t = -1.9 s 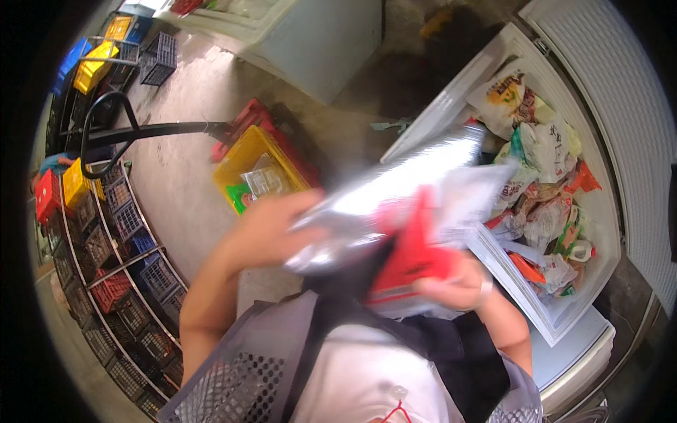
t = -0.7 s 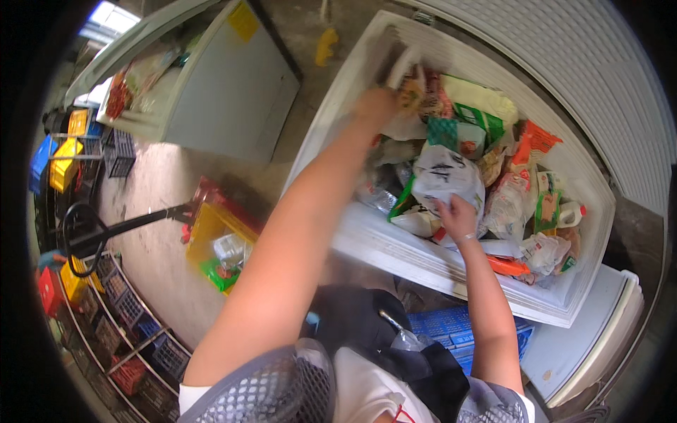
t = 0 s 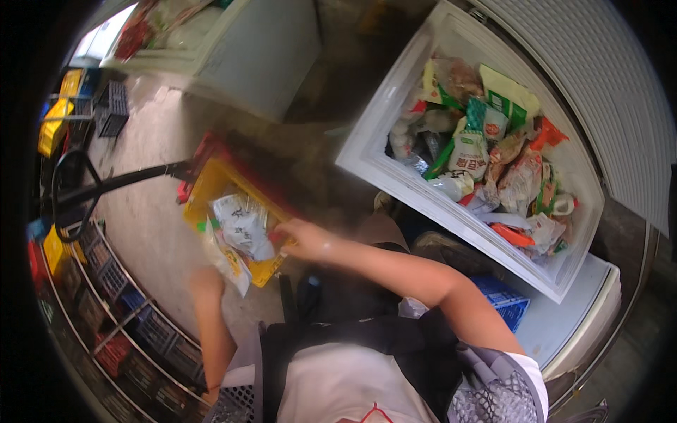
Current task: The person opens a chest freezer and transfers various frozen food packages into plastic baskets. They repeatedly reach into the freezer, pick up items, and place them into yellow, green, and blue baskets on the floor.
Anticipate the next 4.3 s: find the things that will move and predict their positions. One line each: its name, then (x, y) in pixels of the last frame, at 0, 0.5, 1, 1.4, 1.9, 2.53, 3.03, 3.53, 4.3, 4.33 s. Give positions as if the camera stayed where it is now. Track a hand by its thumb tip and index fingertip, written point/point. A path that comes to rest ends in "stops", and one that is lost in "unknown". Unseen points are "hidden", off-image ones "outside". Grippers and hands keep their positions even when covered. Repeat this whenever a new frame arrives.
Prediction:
white package with yellow picture: (227, 260) (270, 240) (270, 240) (270, 240) hidden hidden hidden hidden hidden hidden
green and cream sausage package: (439, 161) (444, 146) (355, 135) (331, 166) (308, 196) hidden hidden hidden hidden hidden
white bag with green trim: (469, 151) (466, 160) (480, 206) hidden hidden hidden hidden hidden hidden hidden
teal checkered bag: (484, 118) (484, 118) (484, 118) (484, 118) (470, 134) (195, 225) (229, 200) stops
small white printed bag: (453, 186) (453, 186) (453, 186) (453, 186) (447, 184) (301, 266) hidden hidden hidden hidden
green and pale yellow package: (436, 85) (436, 85) (436, 85) (436, 85) (436, 85) (436, 85) (436, 85) (430, 86) (216, 241) (218, 236)
clear bag of brown meat: (506, 154) (506, 154) (506, 154) (506, 154) (506, 154) (506, 154) (506, 154) (473, 150) (258, 233) (258, 234)
left hand: (231, 267)/(223, 270) (448, 173)/(436, 157) (338, 180)/(328, 139) (257, 230)/(251, 222) (472, 113)/(460, 107) (204, 304)/(197, 275) (386, 175)/(387, 177) (431, 104)/(435, 92) (213, 240)/(206, 228) (219, 231)/(213, 218)
right hand: (281, 243)/(278, 229) (465, 152)/(457, 146) (460, 230)/(462, 226) (336, 223)/(329, 212) (455, 204)/(459, 196) (327, 275)/(318, 265) (469, 154)/(474, 146) (480, 157)/(483, 152) (276, 238)/(280, 212) (284, 231)/(285, 206)

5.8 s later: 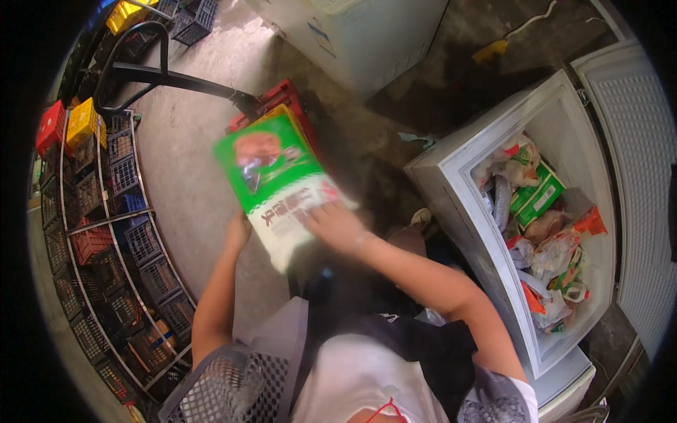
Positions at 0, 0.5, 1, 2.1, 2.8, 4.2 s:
large green and cream meat package: (280, 185) (319, 197) stops
green package with barcode: (536, 192) (536, 192) (536, 192) (536, 192) (524, 196) (273, 162)
clear bag with red print: (555, 254) (551, 261) (546, 267) hidden hidden hidden
clear bag with green and orange print: (518, 164) (518, 164) (522, 154) (267, 170) hidden hidden
long silver foil pack: (501, 201) (501, 201) (501, 201) (501, 201) (490, 217) (272, 196)
left hand: (250, 224)/(249, 219) (493, 220)/(495, 213) (511, 177)/(528, 166) (303, 193)/(304, 187) (492, 202)/(500, 205) (274, 205)/(259, 203)
right hand: (327, 233)/(323, 228) (559, 228)/(572, 225) (556, 260)/(556, 261) (354, 233)/(352, 224) (530, 196)/(535, 189) (324, 189)/(321, 176)

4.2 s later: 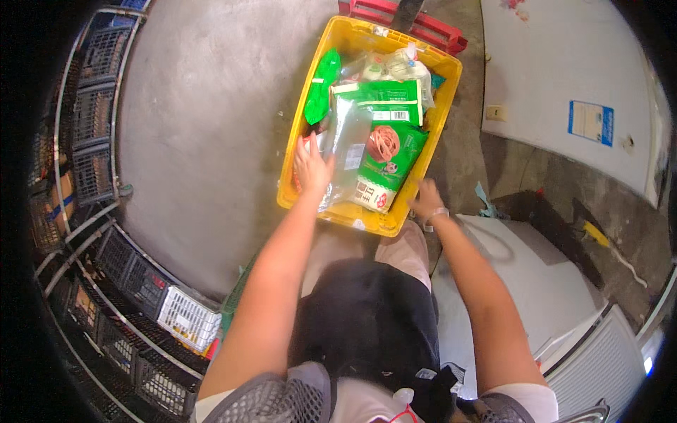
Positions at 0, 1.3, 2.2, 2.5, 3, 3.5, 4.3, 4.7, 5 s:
green package with barcode: (381, 103) (397, 102) (382, 121) (387, 134) (387, 134) (387, 134) hidden hidden hidden
bright green and white package: (322, 85) (296, 105) (394, 71) (395, 83) (385, 103) (385, 103) hidden hidden hidden
long silver foil pack: (345, 148) (340, 118) (343, 139) (337, 128) (329, 145) (329, 145) hidden hidden hidden
green plastic basket: (237, 296) (237, 296) (237, 296) (237, 296) (275, 327) (270, 325) (207, 268) (381, 110) (379, 130)
left hand: (329, 153)/(310, 131) (279, 145)/(269, 138) (349, 142)/(338, 118) (359, 154)/(345, 140) (294, 380)/(302, 376) (280, 364)/(278, 363) (355, 355)/(347, 334) (318, 267)/(334, 255) (313, 272)/(331, 262)
right hand: (409, 196)/(416, 176) (403, 108)/(414, 104) (380, 105)/(392, 82) (398, 111)/(409, 98) (430, 204)/(431, 203) (313, 296)/(317, 287) (582, 66)/(546, 54) (450, 196)/(457, 173) (444, 215)/(453, 191)

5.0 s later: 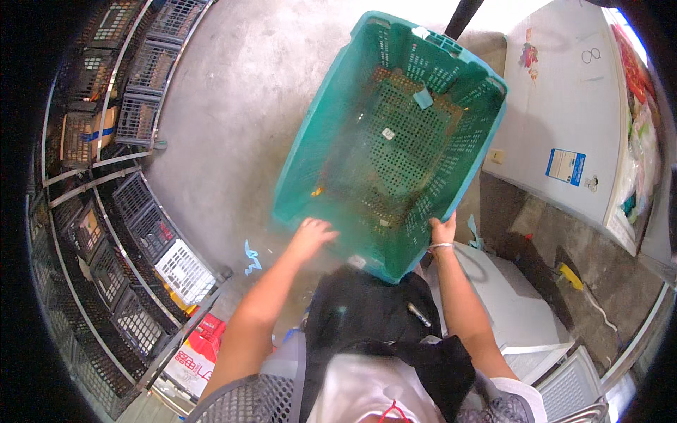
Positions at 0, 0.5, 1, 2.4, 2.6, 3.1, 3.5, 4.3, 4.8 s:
green plastic basket: (391, 146) (390, 155) (408, 163) (452, 237) stops
red and clear bag of white balls: hidden hidden hidden (510, 375) (532, 334) (514, 347) hidden hidden hidden
clear bag with red stripe: hidden hidden hidden (469, 407) (470, 371) hidden hidden hidden hidden
orange and cream bag: hidden hidden (480, 391) (480, 391) (480, 391) (480, 391) (479, 399) (522, 369) (438, 177)
white package with yellow edge: hidden hidden hidden (508, 345) (508, 345) (508, 345) (502, 332) (527, 403) (419, 225)
left hand: (319, 240)/(335, 235) (313, 233)/(331, 227) (301, 223)/(315, 215) (504, 368)/(499, 361) (503, 311)/(500, 294) (491, 346)/(503, 341) (501, 323)/(498, 313) (522, 407)/(532, 379) (418, 223)/(415, 214)
right hand: (429, 222)/(439, 206) (428, 211)/(441, 195) (409, 214)/(437, 206) (468, 413)/(475, 410) (468, 381)/(470, 369) (501, 367)/(508, 371) (474, 396)/(481, 400) outside (472, 314)/(481, 310)

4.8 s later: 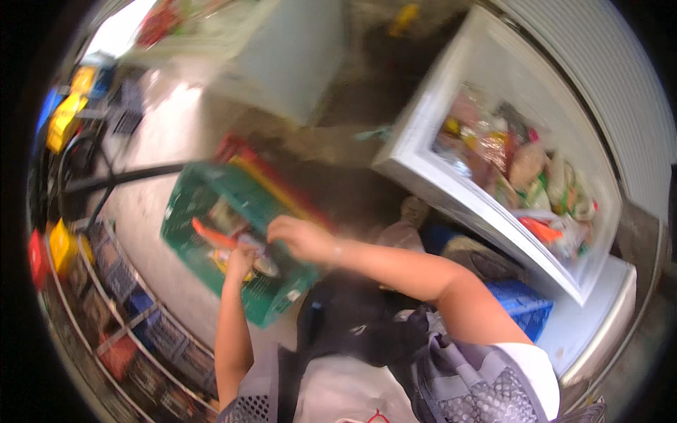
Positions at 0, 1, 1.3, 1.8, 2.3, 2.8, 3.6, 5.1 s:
black wrapped tray: (512, 121) (511, 122) (497, 135) (195, 261) hidden hidden hidden hidden
clear bag of chicken with white label: (527, 166) (545, 193) (552, 218) (245, 274) hidden hidden hidden hidden
clear packet with green label: (501, 190) (501, 190) (501, 190) (501, 190) (492, 194) (496, 188) (294, 276) hidden
small clear and silver packet: hidden hidden hidden (464, 149) (464, 142) (471, 135) (242, 262) hidden
orange package: (541, 228) (541, 228) (541, 228) (541, 228) (541, 228) (541, 228) (541, 228) (527, 196)
left hand: (255, 250)/(254, 248) (510, 139)/(499, 129) (463, 150)/(442, 113) (190, 274)/(172, 252) (453, 151)/(459, 142) (460, 135)/(459, 131) (249, 230)/(250, 218) (480, 168)/(475, 170)
right hand: (288, 237)/(273, 236) (545, 212)/(547, 205) (542, 228)/(543, 207) (263, 275)/(264, 266) (493, 178)/(497, 170) (514, 193)/(513, 189) (332, 254)/(324, 249) (551, 213)/(541, 205)

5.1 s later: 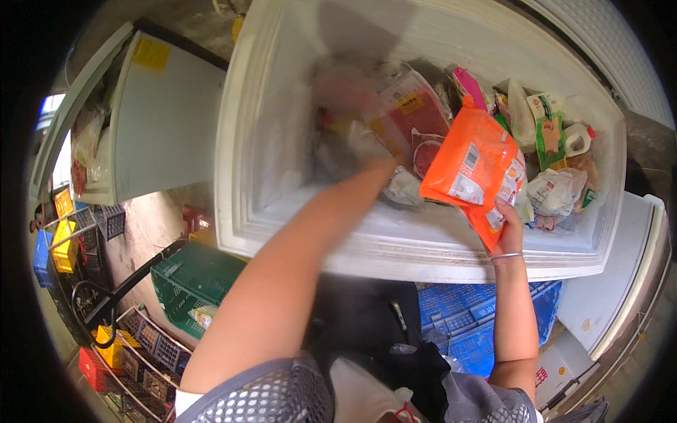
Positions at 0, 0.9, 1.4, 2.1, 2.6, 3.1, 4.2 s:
orange package: (474, 169) (208, 327) stops
silver foil roll: (394, 180) (197, 246) (385, 89) (341, 152) (150, 343) (107, 364) hidden
clear pack with round red meat: (427, 157) (427, 157) (428, 166) (469, 167) (156, 387) (122, 377) hidden
flat sliced meat pack with yellow label: (413, 111) (413, 111) (413, 111) (413, 111) (413, 111) (413, 111) (382, 153)
crinkled silver foil pouch: hidden hidden hidden hidden hidden (104, 341) (400, 120)
left hand: (398, 157)/(395, 160) (220, 342)/(223, 340) (376, 125)/(385, 107) (351, 172)/(362, 148) (163, 362)/(146, 358) outside/(128, 415) (404, 116)/(412, 103)
right hand: (500, 203)/(486, 187) (204, 313)/(193, 306) (435, 156)/(441, 136) (492, 171)/(499, 158) (196, 343)/(196, 313) (303, 210)/(300, 202) (413, 169)/(413, 167)

